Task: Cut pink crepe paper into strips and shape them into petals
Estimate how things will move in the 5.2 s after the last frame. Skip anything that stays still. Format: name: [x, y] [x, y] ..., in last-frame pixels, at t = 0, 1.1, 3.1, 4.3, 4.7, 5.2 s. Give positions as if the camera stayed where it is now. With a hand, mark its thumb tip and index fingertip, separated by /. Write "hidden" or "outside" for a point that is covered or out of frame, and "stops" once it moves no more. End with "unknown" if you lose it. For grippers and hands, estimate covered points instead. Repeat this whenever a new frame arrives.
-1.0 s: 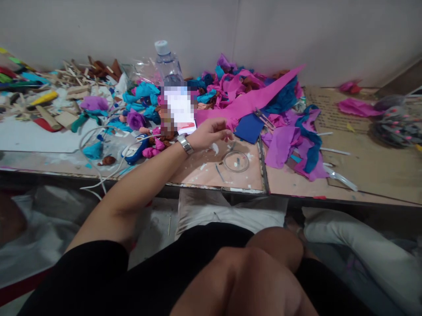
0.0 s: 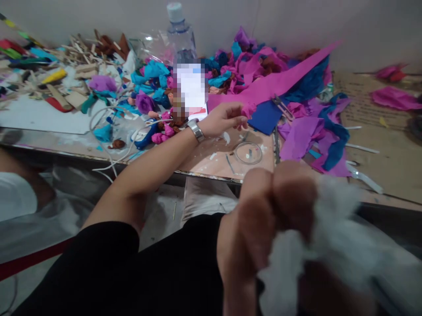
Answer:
pink crepe paper flower bud: [249, 109] [245, 112] [243, 107] [248, 119] [241, 116] [244, 109]
thin roll of clear tape: [249, 153] [249, 153] [249, 153] [249, 153] [249, 153] [249, 138]
left hand: [248, 124]/[242, 124] [248, 122]/[243, 123] [246, 118]/[240, 120] [240, 128]/[237, 130] [237, 118]/[234, 125] [245, 117]/[237, 123]

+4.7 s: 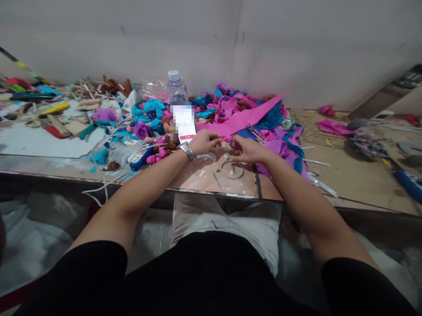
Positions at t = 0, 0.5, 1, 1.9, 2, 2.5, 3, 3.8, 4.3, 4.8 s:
pink crepe paper flower bud: [226, 139] [227, 134] [225, 128] [215, 117] [216, 117] [218, 118] [220, 122] [226, 129] [221, 122] [222, 122]
thin roll of clear tape: [232, 169] [232, 156] [227, 145] [226, 145] [226, 145] [223, 141] [223, 140] [225, 139] [225, 135] [226, 133]
small metal thread snips: [257, 134] [257, 134] hidden hidden hidden hidden hidden hidden [253, 131] [246, 124]
left hand: [222, 140]/[220, 145] [228, 139]/[223, 144] [225, 135]/[223, 138] [220, 123]/[218, 129] [220, 122]/[217, 128] [221, 124]/[218, 129] [221, 129]/[219, 132] [227, 136]/[222, 142] [223, 131]/[220, 136] [223, 131]/[223, 134]
right hand: [230, 163]/[231, 151] [233, 147]/[228, 145] [228, 142]/[230, 137] [228, 143]/[228, 135] [228, 142]/[229, 134] [229, 143]/[227, 133] [231, 138]/[232, 138] [237, 134]/[235, 124] [257, 140]/[256, 136] [248, 129]/[252, 130]

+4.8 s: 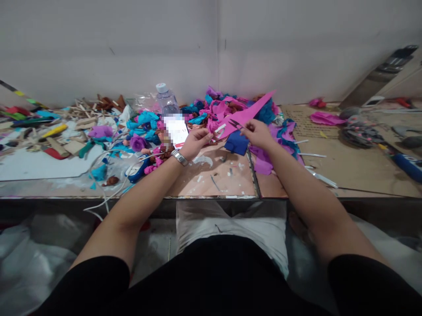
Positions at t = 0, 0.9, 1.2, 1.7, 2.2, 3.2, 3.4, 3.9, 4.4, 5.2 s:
small metal thread snips: [237, 126] [227, 131] stops
right hand: [241, 130]/[244, 130] [230, 127]/[230, 141] [230, 127]/[227, 141] [228, 127]/[230, 142] stops

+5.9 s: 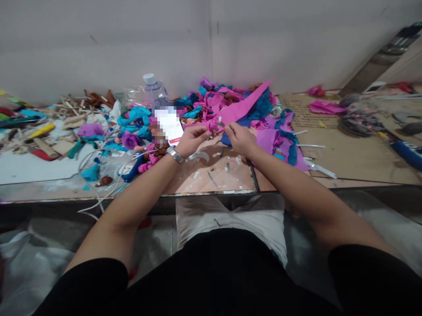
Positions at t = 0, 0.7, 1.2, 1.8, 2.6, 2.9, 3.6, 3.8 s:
pink crepe paper flower bud: [211, 126] [219, 137] [215, 130] [219, 135] [218, 138] [218, 139] [221, 134] [221, 136]
small metal thread snips: [223, 126] [231, 120] [231, 121] [225, 128] [224, 132] [222, 134] [227, 127] [227, 128]
left hand: [213, 133]/[214, 135] [218, 144]/[219, 142] [216, 136]/[211, 141] [218, 141]/[213, 147] [214, 143]/[210, 149] [214, 142]/[209, 150] [216, 139]/[217, 135] [216, 137]/[216, 135]
right hand: [224, 125]/[227, 135] [219, 130]/[227, 126] [219, 136]/[221, 123] [216, 143]/[216, 128] [216, 147]/[215, 135] [215, 147]/[216, 138] [217, 139]/[219, 131] [216, 141]/[218, 132]

